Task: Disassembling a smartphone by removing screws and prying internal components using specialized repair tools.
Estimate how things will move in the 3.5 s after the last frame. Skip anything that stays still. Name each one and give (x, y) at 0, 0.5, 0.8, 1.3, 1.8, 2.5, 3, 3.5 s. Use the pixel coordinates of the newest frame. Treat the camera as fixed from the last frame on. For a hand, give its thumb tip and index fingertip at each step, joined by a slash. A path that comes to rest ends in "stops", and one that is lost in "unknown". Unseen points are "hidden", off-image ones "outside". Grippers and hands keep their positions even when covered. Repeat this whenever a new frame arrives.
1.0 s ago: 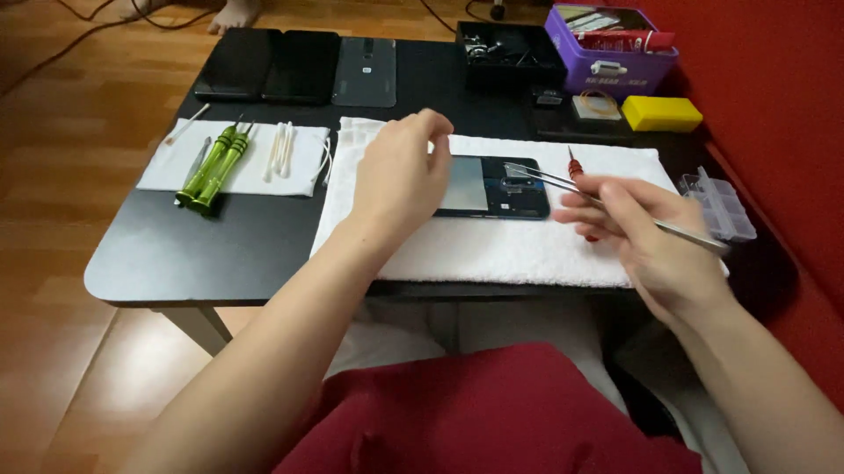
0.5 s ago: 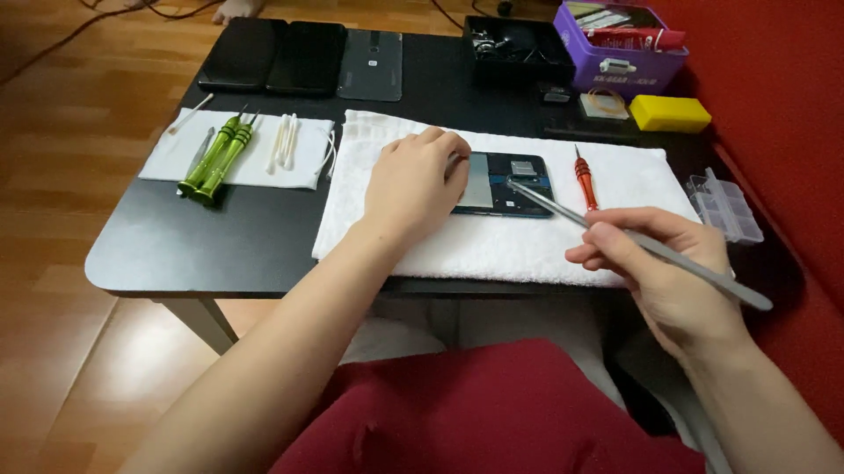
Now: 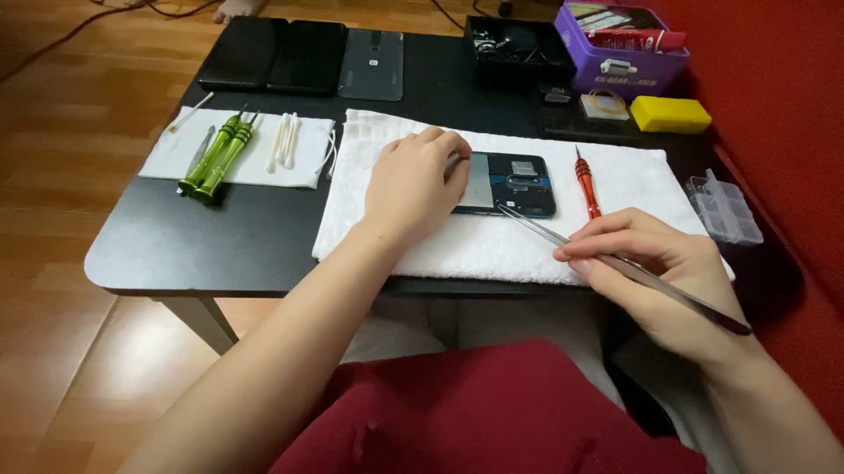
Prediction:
metal tweezers: (625, 267) (614, 265) (621, 263) (618, 257) (630, 250) (770, 232) (769, 227) (527, 159)
tiny screw: hidden (498, 203) (498, 203) (497, 202) (509, 184) hidden hidden hidden
left hand: (463, 160)/(466, 159) (462, 159)/(467, 159) (461, 159)/(466, 161) (461, 159)/(466, 160) (461, 159)/(466, 159) (460, 160)/(465, 160) (461, 159)/(465, 160) (531, 142)/(503, 157)
right hand: (577, 265)/(561, 256) (569, 259)/(556, 252) (575, 263)/(562, 253) (571, 258)/(561, 247) (584, 248)/(581, 237) (726, 215)/(733, 205) (722, 217)/(730, 194) (518, 144)/(506, 144)

